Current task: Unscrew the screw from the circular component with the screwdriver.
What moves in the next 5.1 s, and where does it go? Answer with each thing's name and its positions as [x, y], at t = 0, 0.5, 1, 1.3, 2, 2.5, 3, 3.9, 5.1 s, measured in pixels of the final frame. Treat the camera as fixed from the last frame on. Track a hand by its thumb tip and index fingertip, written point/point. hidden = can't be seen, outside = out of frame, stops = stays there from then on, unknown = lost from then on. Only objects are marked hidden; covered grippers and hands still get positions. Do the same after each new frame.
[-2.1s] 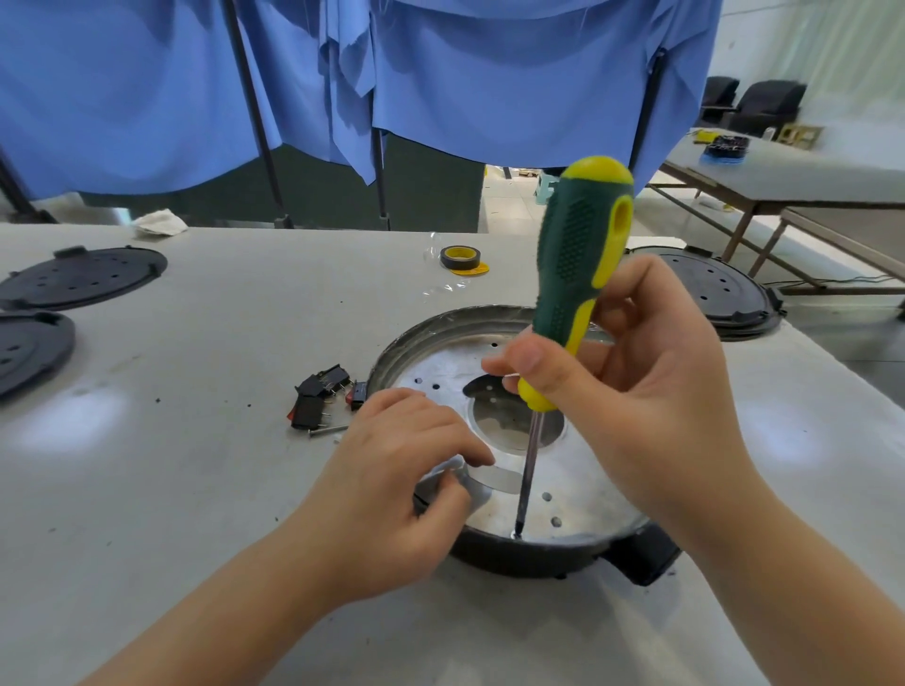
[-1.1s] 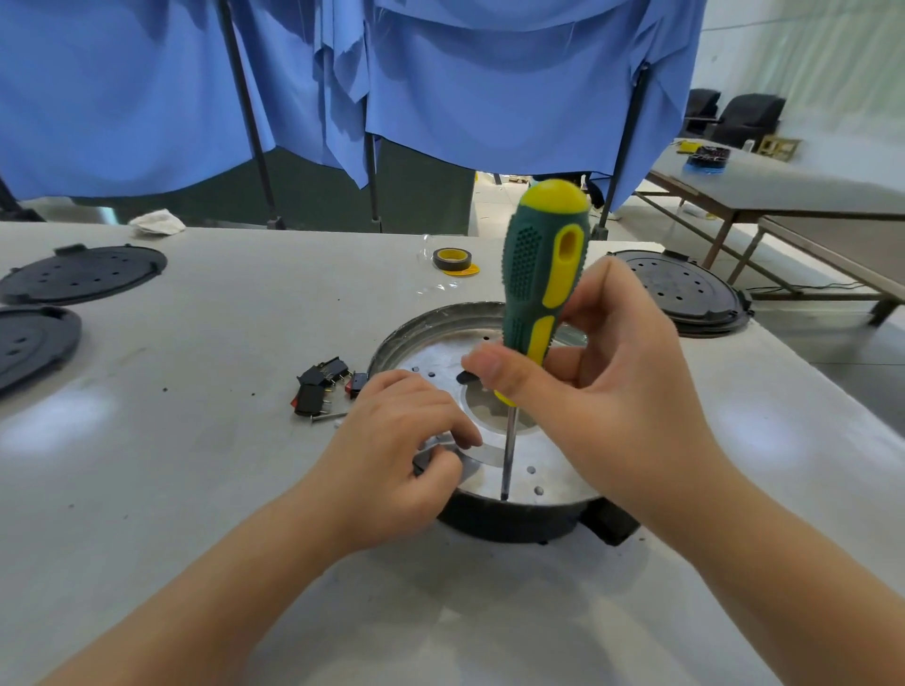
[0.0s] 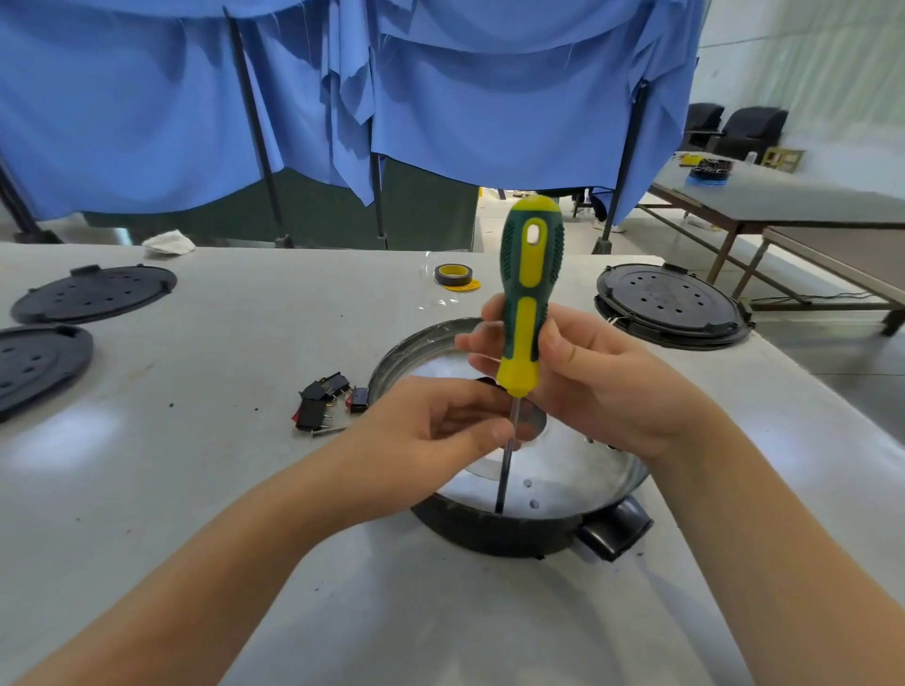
left hand: [509, 428]/[538, 414] [501, 425]/[530, 422] [515, 439]/[520, 427] [526, 439]/[519, 429] [517, 446]/[528, 438] [525, 443]/[543, 421] [534, 452]/[517, 437] [525, 453]/[525, 442] [530, 444]/[528, 433]
right hand: [529, 325]/[475, 311] [500, 375]/[501, 346] [519, 363]/[490, 328] [515, 363]/[495, 327] [518, 363]/[501, 314] [517, 365]/[488, 311] [508, 385]/[491, 323] [505, 373]/[479, 316] [507, 368]/[482, 322]

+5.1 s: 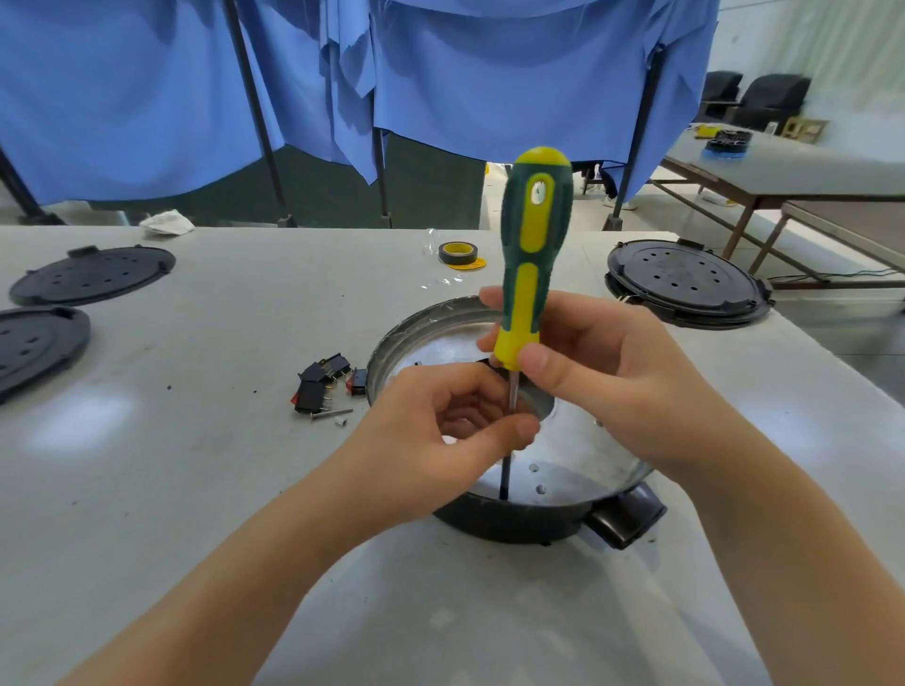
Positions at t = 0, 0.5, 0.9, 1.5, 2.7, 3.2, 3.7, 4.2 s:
green and yellow screwdriver: [522, 314] [529, 313] [526, 312] [520, 311] [524, 312] [532, 309] [585, 273] [514, 321]
left hand: [537, 429]/[535, 417] [527, 431]/[544, 417] [530, 436]/[549, 417] [534, 440]/[532, 430] [524, 437]/[536, 431] [526, 421]/[538, 407] [514, 488]/[513, 477] [512, 481]/[524, 492]
right hand: [512, 348]/[486, 297] [523, 356]/[489, 294] [523, 349]/[486, 303] [522, 359]/[492, 324] [523, 349]/[480, 309] [533, 337]/[503, 303] [576, 280]/[573, 255] [514, 347]/[510, 316]

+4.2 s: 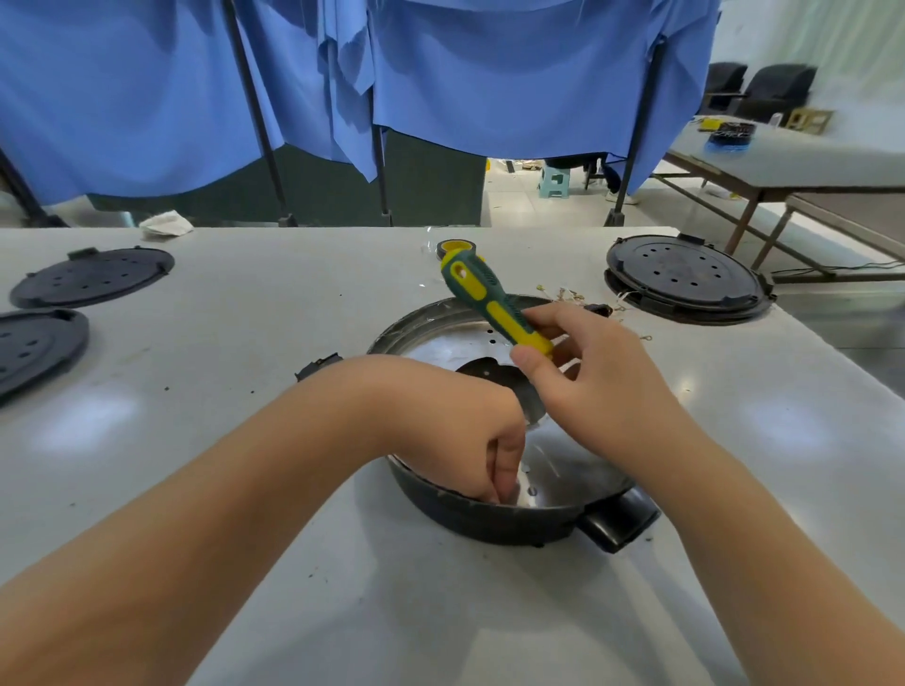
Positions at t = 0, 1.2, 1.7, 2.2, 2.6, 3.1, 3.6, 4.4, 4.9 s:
green and yellow screwdriver: [509, 320] [518, 379] [485, 365] [482, 363] [490, 387] [540, 505] [539, 425] [527, 430] [512, 452]
round black housing with metal plate: [515, 419] [515, 419] [515, 419] [515, 419] [515, 419] [512, 419] [506, 387] stops
long silver screw: hidden [498, 448] [299, 420] [339, 430] stops
small metal spacer: hidden hidden hidden hidden hidden hidden [482, 530] [375, 453] [325, 417]
left hand: [507, 481]/[519, 493] [512, 421]/[506, 427] [307, 407]/[308, 411] [326, 428]/[327, 427] [353, 444]/[362, 388] [419, 485]/[401, 460] [407, 443]/[373, 428] [400, 483]/[400, 489] [349, 417]/[356, 407]
right hand: [509, 345]/[505, 314] [495, 384]/[482, 379] [488, 381]/[476, 354] [485, 385]/[474, 349] [504, 404]/[487, 384] [527, 537]/[552, 509] [513, 453]/[544, 441] [509, 455]/[541, 446] [504, 470]/[541, 460]

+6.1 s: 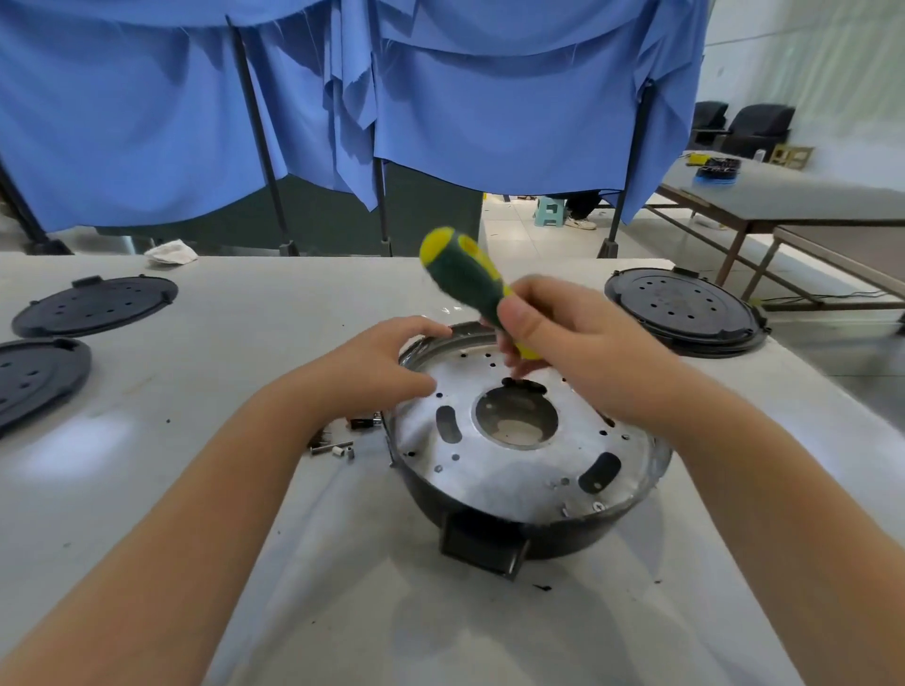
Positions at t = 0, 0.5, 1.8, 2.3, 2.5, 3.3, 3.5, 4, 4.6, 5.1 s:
green and yellow screwdriver: [498, 304] [565, 319] [545, 337] [539, 334] [537, 330] [527, 339] [518, 337] [525, 328] [528, 333] [519, 335]
round black housing with metal plate: [523, 438] [526, 433] [490, 429] stops
left hand: [433, 383]/[460, 333] [557, 508]/[547, 427] [488, 511]/[471, 487] [490, 496]/[477, 473] [490, 498]/[478, 474] [496, 496]/[488, 474] [522, 478]/[514, 465] [520, 436]/[542, 428] [527, 444]/[533, 442] [519, 443]/[532, 436]
right hand: [493, 306]/[481, 328] [562, 295]/[533, 264] [549, 320]/[522, 266] [537, 331]/[511, 269] [518, 346]/[512, 271] [529, 348]/[477, 302] [521, 327]/[475, 294] [502, 347]/[489, 303] [512, 361]/[490, 309] [505, 362]/[480, 306]

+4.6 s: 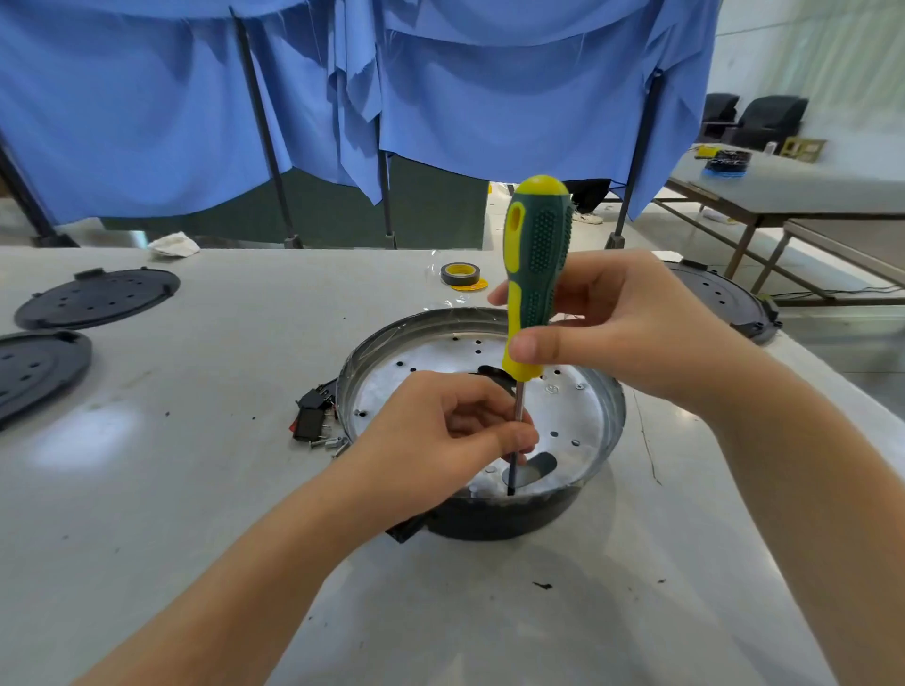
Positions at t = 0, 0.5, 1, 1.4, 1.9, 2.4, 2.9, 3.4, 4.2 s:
left hand: [527, 437]/[534, 435] [519, 436]/[533, 429] [538, 447]/[522, 440] [521, 433]/[543, 412] [534, 441]/[541, 421] [537, 439]/[541, 421] [525, 437]/[547, 422] [529, 440]/[527, 435] [536, 447]/[524, 440]
right hand: [511, 351]/[490, 297] [504, 352]/[480, 295] [513, 359]/[481, 315] [543, 346]/[495, 298] [527, 343]/[492, 302] [522, 358]/[486, 312] [524, 366]/[483, 311] [515, 381]/[475, 308] [525, 385]/[479, 290]

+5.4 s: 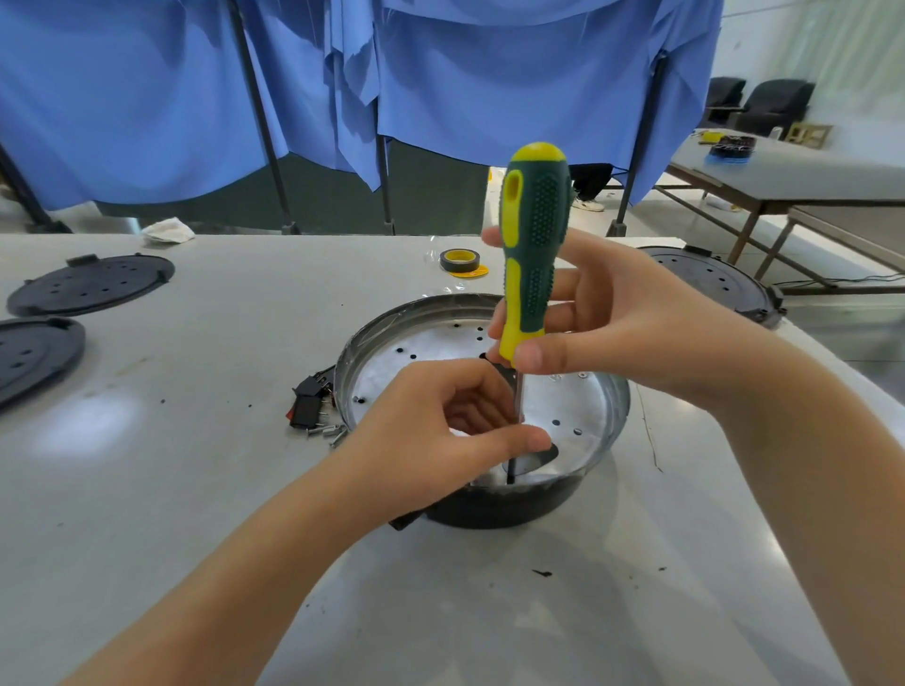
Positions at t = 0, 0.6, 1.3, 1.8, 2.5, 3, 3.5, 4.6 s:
green and yellow screwdriver: [526, 304] [536, 304] [529, 303] [503, 302] [564, 261] [546, 283] [541, 286] [540, 288]
long silver screw: hidden hidden hidden hidden [511, 486] hidden hidden [531, 475]
left hand: [543, 434]/[523, 423] [527, 431]/[548, 407] [541, 443]/[513, 428] [549, 443]/[512, 433] [469, 407]/[521, 382] [517, 479]/[525, 480] [523, 474]/[523, 480] [526, 467]/[526, 467]
right hand: [518, 363]/[483, 251] [531, 348]/[483, 247] [518, 348]/[484, 286] [508, 352]/[480, 289] [555, 271]/[527, 218] [524, 294]/[516, 258] stops

